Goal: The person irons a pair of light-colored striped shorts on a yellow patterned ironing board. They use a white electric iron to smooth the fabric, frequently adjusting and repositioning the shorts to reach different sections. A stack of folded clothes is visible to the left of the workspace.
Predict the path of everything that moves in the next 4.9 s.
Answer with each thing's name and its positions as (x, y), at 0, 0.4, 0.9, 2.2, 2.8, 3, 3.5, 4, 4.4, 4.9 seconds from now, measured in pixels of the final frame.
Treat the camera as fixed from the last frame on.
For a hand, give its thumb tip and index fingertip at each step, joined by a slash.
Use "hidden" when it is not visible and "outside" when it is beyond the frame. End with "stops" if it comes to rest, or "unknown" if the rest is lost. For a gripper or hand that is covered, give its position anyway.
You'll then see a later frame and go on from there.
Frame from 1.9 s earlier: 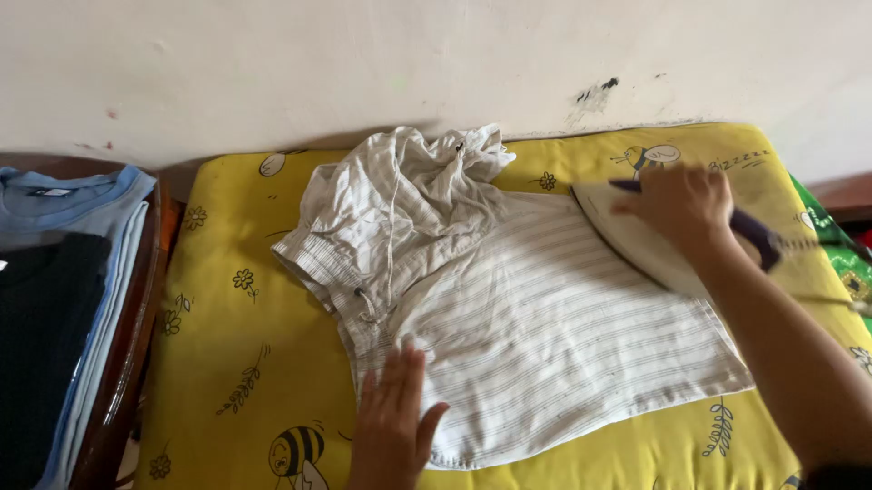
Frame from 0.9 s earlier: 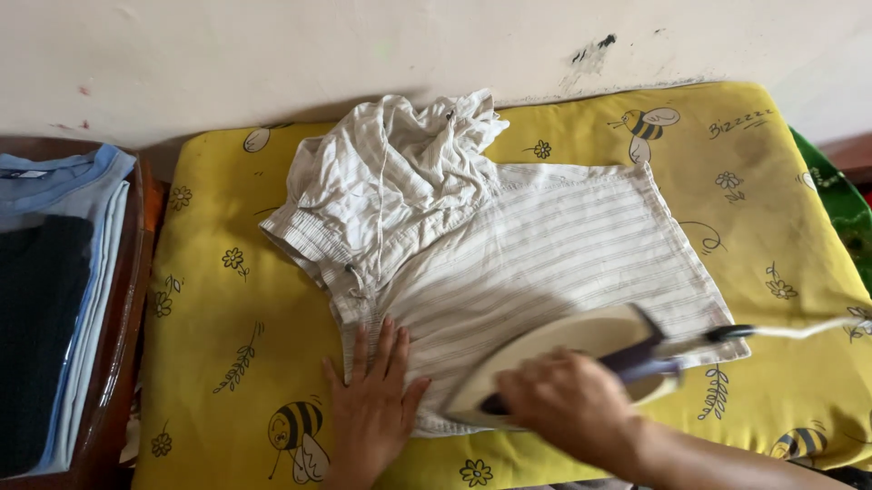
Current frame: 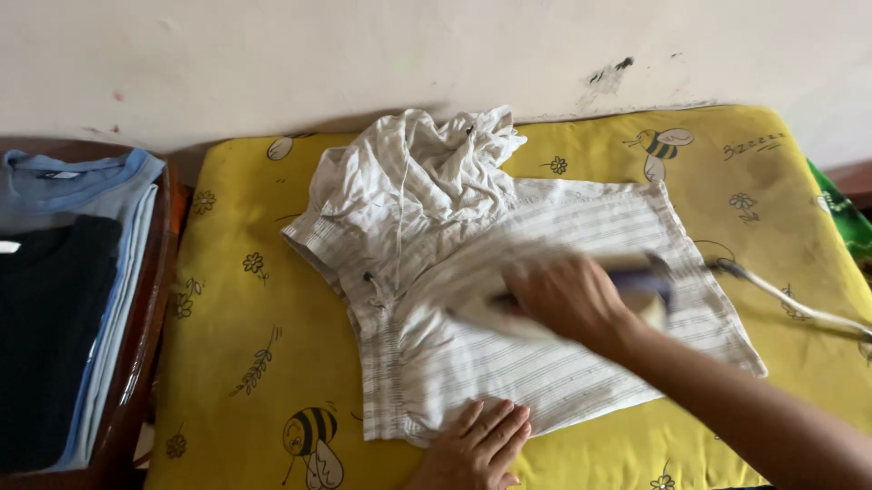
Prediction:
white and purple electric iron: (565, 293) (599, 330) (664, 188) (687, 243) (807, 326) (813, 229) (778, 203) stops
light striped shorts: (490, 279) (490, 279) (490, 279) (490, 279) (490, 279) (490, 279) (510, 286) (477, 376) stops
left hand: (515, 479)/(528, 428) (513, 458)/(526, 429) (519, 449)/(527, 427) (512, 473)/(525, 430) (514, 467)/(524, 432) (514, 447)/(521, 433) (407, 417)/(440, 392) outside/(386, 477) (437, 400)/(428, 371) (441, 410)/(441, 398)
right hand: (526, 278)/(526, 285) (528, 335)/(558, 317) (599, 170)/(649, 163) (620, 229)/(654, 215) (726, 302)/(772, 283) (728, 200)/(787, 193) (665, 250)/(654, 205) (677, 366)/(654, 363) (591, 295)/(604, 282) (607, 305)/(615, 288)

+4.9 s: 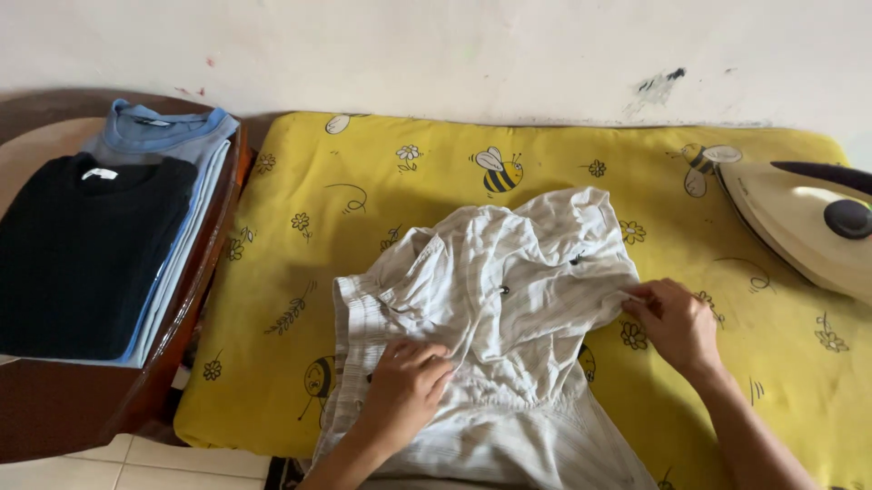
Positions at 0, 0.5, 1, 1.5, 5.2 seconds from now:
light striped shorts: (488, 357) (488, 347) (488, 347) (494, 343) (563, 371)
left hand: (447, 377)/(450, 364) (304, 470)/(302, 467) (344, 326)/(341, 306) (376, 306)/(362, 280) (315, 317)/(302, 296)
right hand: (625, 307)/(634, 291) (745, 345)/(713, 332) (616, 310)/(618, 309) (612, 271)/(611, 276) outside

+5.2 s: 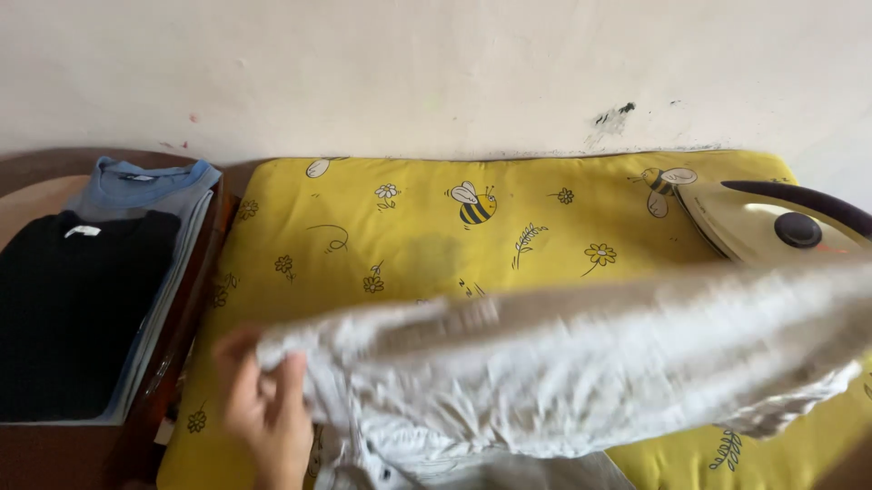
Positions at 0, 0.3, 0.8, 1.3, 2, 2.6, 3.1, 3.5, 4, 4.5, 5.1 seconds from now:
light striped shorts: (531, 388) (499, 356) (486, 334) (495, 332) (500, 339) (504, 344) (503, 343) (504, 342) (504, 343) stops
left hand: (297, 354)/(284, 335) (346, 282)/(346, 282) (352, 259)/(348, 251) (426, 281)/(436, 244) outside (611, 461)/(603, 380) (577, 459)/(603, 401) (574, 423)/(577, 417) (605, 436)/(598, 409) (619, 414)/(599, 409) (634, 414)/(641, 364)
right hand: (838, 175)/(821, 160) (669, 208)/(657, 191) (622, 174)/(621, 174) (651, 221)/(657, 236) (674, 304)/(695, 335) (670, 326)/(682, 340) (673, 318)/(685, 315) (674, 307)/(678, 313) (667, 320)/(677, 326) (665, 322)/(675, 324) (675, 331)/(679, 321)

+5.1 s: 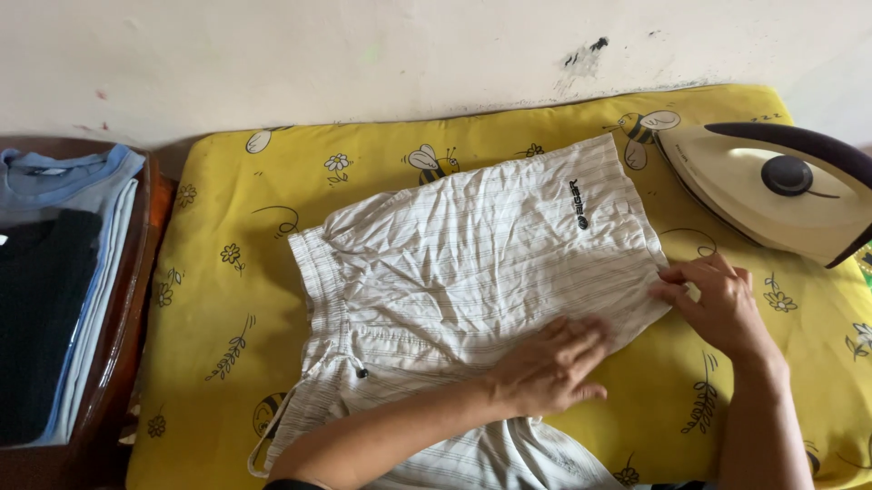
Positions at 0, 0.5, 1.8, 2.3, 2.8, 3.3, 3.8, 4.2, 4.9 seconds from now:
light striped shorts: (470, 320) (468, 321) (470, 322) (470, 322) (482, 287) (489, 283) (488, 280) (484, 296) (484, 296)
left hand: (606, 390)/(616, 333) (599, 409)/(611, 339) (595, 435)/(599, 370) (591, 182)/(578, 185) (589, 117)/(586, 113) (587, 114)/(586, 114) (602, 119)/(601, 106) (502, 241)/(491, 222) (483, 247)/(472, 192)
right hand: (656, 292)/(661, 281) (668, 276)/(675, 285) (568, 333)/(544, 289) (566, 300)/(552, 278) (576, 281)/(577, 245) (663, 275)/(678, 293) (659, 265)/(674, 282) (551, 254)/(565, 224) (695, 138)/(741, 104)

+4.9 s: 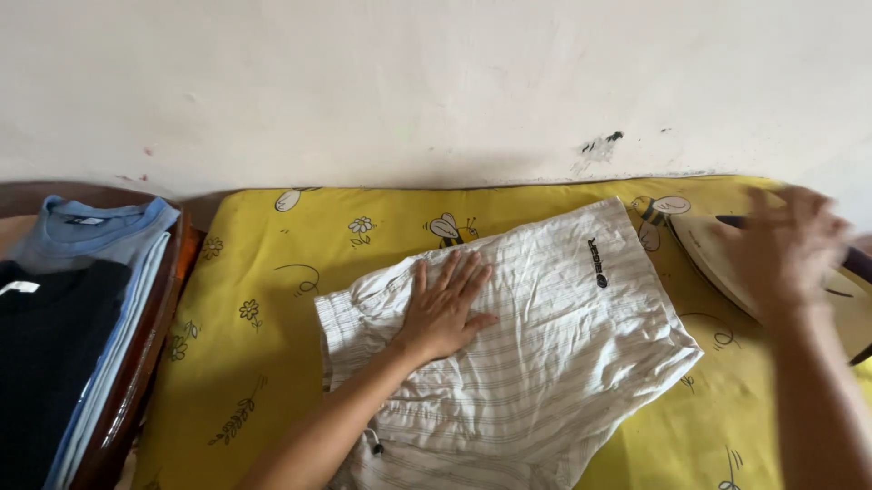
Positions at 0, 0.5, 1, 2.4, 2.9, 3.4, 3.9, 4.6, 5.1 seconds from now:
white and purple electric iron: (783, 275) (696, 278) (476, 281) (556, 340) (587, 262) (643, 293) (664, 293) (649, 270) (638, 263)
light striped shorts: (497, 374) (478, 386) (481, 388) (488, 392) stops
left hand: (497, 318)/(487, 262) (325, 279)/(312, 313) (344, 307)/(321, 300) (389, 273)/(397, 261) (501, 277)/(485, 240) stops
right hand: (702, 225)/(744, 197) (654, 256)/(690, 244) (445, 281)/(468, 253) (523, 321)/(547, 304) (555, 227)/(588, 220) (611, 257)/(658, 263) (632, 252)/(683, 256) (613, 233)/(664, 234) (598, 233)/(638, 228)

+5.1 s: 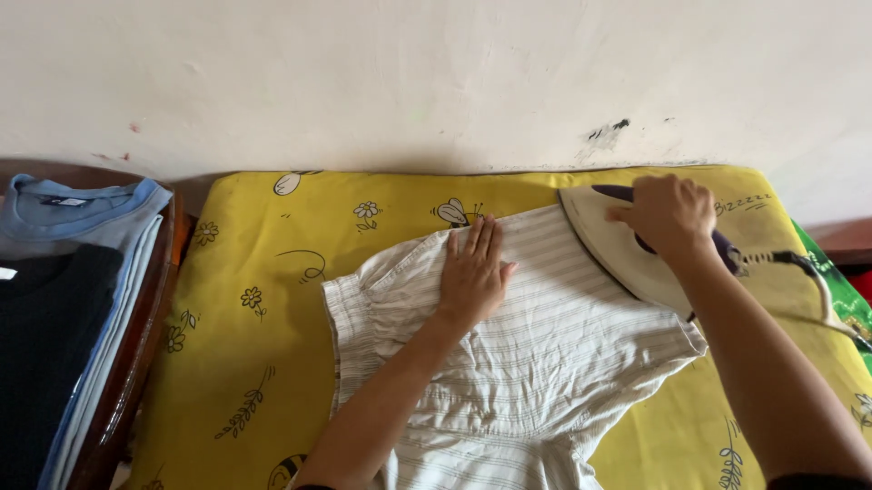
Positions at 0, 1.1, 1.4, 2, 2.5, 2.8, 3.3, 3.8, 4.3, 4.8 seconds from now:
white and purple electric iron: (646, 248) (511, 272) (520, 345) (469, 341) (413, 300) (415, 336) (603, 356) (515, 384) (544, 364) (639, 301)
left hand: (515, 265)/(498, 224) (417, 281)/(398, 233) (349, 323)/(305, 284) (351, 374)/(289, 323) (351, 417)/(290, 359) (345, 421)/(283, 361) (344, 421)/(306, 366) (394, 453)/(345, 370) (394, 454)/(340, 371) outside/(558, 425)
right hand: (605, 220)/(643, 215) (476, 264)/(497, 239) (480, 341)/(484, 317) (419, 335)/(450, 320) (373, 296)/(398, 287) (372, 341)/(397, 313) (550, 346)/(579, 323) (471, 393)/(489, 373) (499, 375)/(529, 340) (666, 302)/(676, 300)

